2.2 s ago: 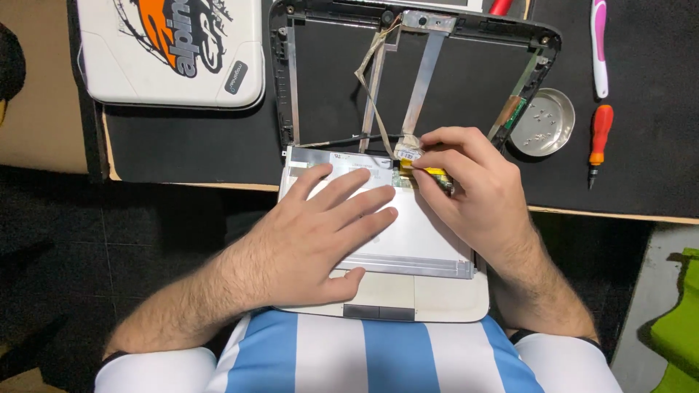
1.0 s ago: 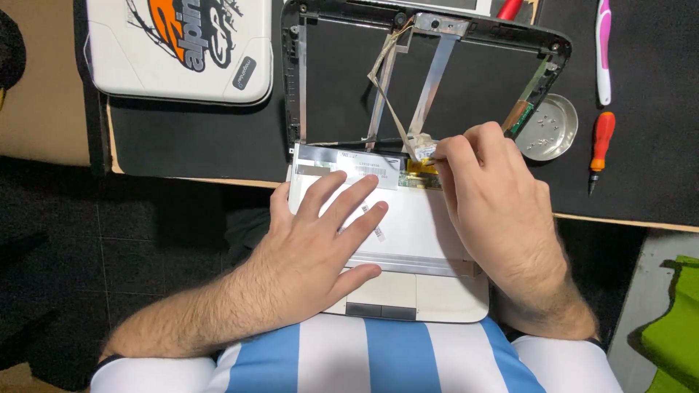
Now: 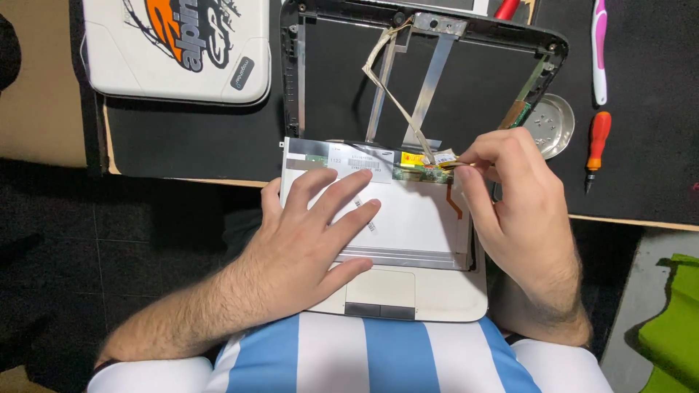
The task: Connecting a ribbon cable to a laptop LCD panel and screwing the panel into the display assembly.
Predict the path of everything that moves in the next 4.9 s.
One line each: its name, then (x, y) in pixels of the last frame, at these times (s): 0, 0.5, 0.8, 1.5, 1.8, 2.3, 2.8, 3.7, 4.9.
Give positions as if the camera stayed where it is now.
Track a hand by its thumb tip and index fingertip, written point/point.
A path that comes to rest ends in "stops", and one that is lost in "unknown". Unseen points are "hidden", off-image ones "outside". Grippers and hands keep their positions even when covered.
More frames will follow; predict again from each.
beige ribbon cable with connector: (399, 108) (384, 113) (377, 113) (381, 112) stops
left hand: (367, 265)/(371, 205) (372, 261)/(372, 192) (379, 263)/(385, 194) (395, 264)/(406, 189) (394, 263)/(403, 189) (394, 263)/(406, 187) (392, 264)/(399, 194) (392, 266)/(400, 192) (392, 268)/(406, 183)
right hand: (469, 164)/(468, 163) (425, 171)/(431, 162) (422, 165)/(423, 160) (417, 165)/(420, 157) (420, 164)/(423, 158) (426, 166)/(423, 159) (425, 164)/(422, 161) (424, 160)/(425, 165) (422, 166)/(422, 147)

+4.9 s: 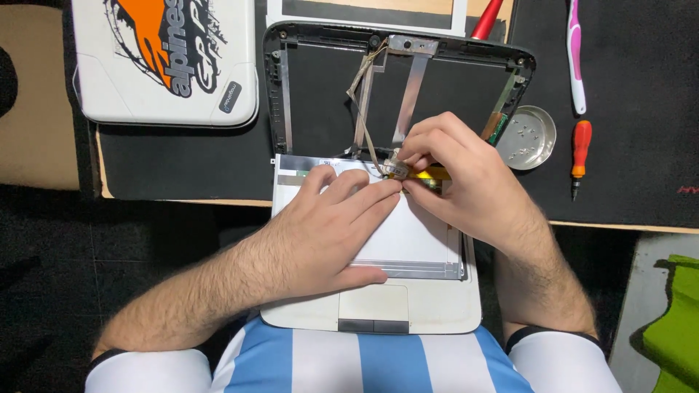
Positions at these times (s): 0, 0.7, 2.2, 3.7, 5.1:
left hand: (383, 280)/(391, 195) (376, 282)/(381, 206) stops

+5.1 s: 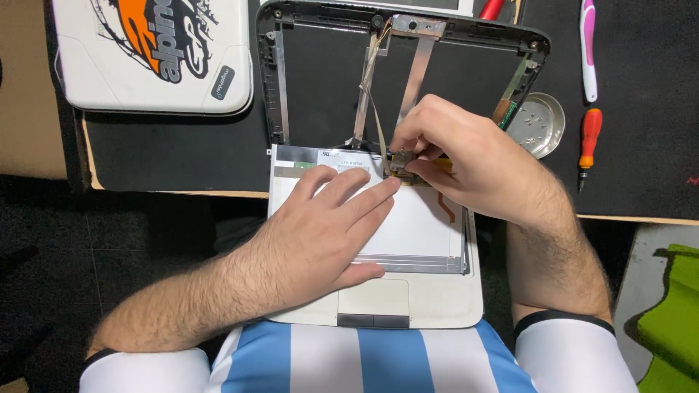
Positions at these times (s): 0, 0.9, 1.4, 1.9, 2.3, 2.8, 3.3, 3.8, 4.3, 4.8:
right hand: (417, 161)/(401, 153) (414, 172)/(393, 151) (419, 169)/(393, 153) (416, 166)/(397, 148) (416, 167)/(398, 148) (412, 166)/(394, 150) (414, 172)/(390, 151) (411, 170)/(392, 152) stops

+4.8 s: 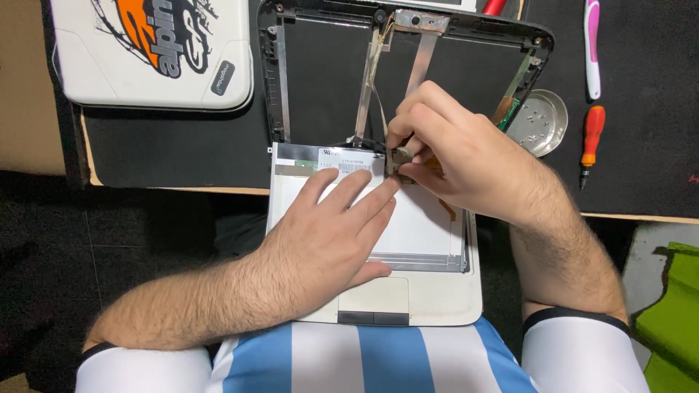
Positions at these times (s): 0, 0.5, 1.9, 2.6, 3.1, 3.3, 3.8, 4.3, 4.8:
red and orange screwdriver: (592, 142) (592, 142) (592, 142) (592, 142) (592, 142) (592, 142) (592, 142) (623, 210) (462, 207)
right hand: (411, 164)/(397, 143) (413, 168)/(397, 151) (410, 169)/(396, 151) (411, 169)/(399, 153) (410, 166)/(401, 147) (426, 165)/(420, 143) (605, 150)/(613, 135) (613, 213)/(649, 197) (430, 206)/(446, 202)

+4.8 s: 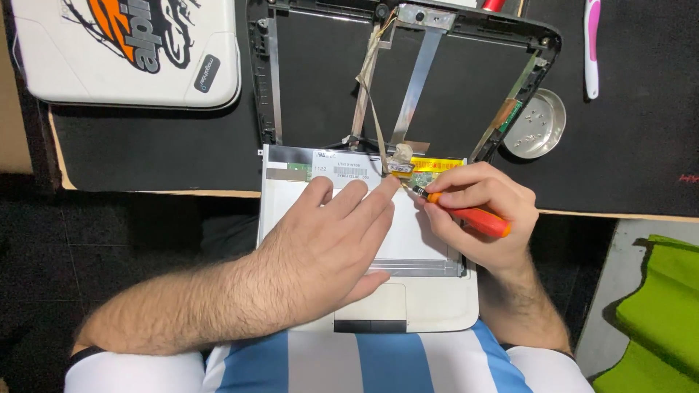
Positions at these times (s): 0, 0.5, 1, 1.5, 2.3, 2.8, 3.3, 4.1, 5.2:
beige ribbon cable with connector: (375, 118) (374, 117) (373, 115) (369, 103) (375, 107) (378, 111) (377, 114) (380, 109) (376, 121)
red and orange screwdriver: (461, 210) (455, 204) (454, 204) (452, 203) (455, 203) (454, 204) (455, 201) (447, 207) (452, 196)
left hand: (386, 277)/(379, 205) (386, 276)/(382, 205) (370, 181)/(365, 161) (380, 181)/(401, 119) (396, 169)/(403, 149) (397, 162)/(401, 164) (386, 171)/(398, 164) (388, 170)/(391, 165) (375, 181)/(369, 186)
right hand: (428, 208)/(444, 204) (417, 199)/(442, 199) (420, 196)/(443, 197) (419, 197)/(444, 197) (419, 198)/(443, 196) (416, 198)/(443, 198) (419, 193)/(443, 197) (412, 197)/(437, 198) (417, 186)/(440, 193)

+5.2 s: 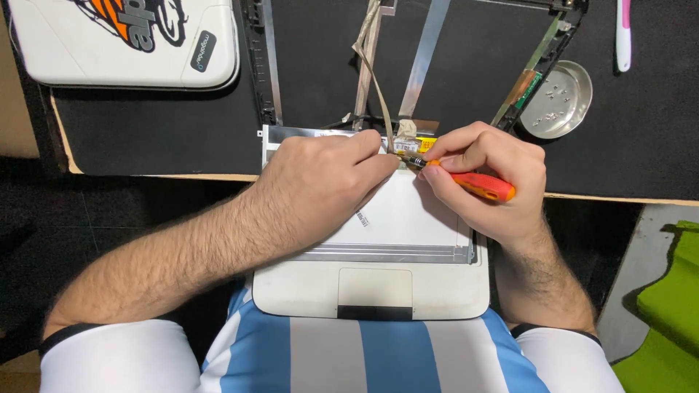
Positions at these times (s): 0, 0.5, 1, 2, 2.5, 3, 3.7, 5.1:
red and orange screwdriver: (463, 179) (472, 174) (487, 159) (484, 161) stops
left hand: (381, 163)/(374, 169) (366, 164)/(373, 173) (388, 167)/(388, 161) (384, 162)/(385, 161) (385, 164)/(384, 160) (384, 163)/(383, 161) (381, 164)/(384, 160) (382, 173)/(374, 176)
right hand: (425, 168)/(449, 176) (435, 166)/(459, 167) (454, 155)/(497, 143) (445, 155)/(493, 145) (450, 155)/(499, 145) (444, 160)/(489, 150) stops

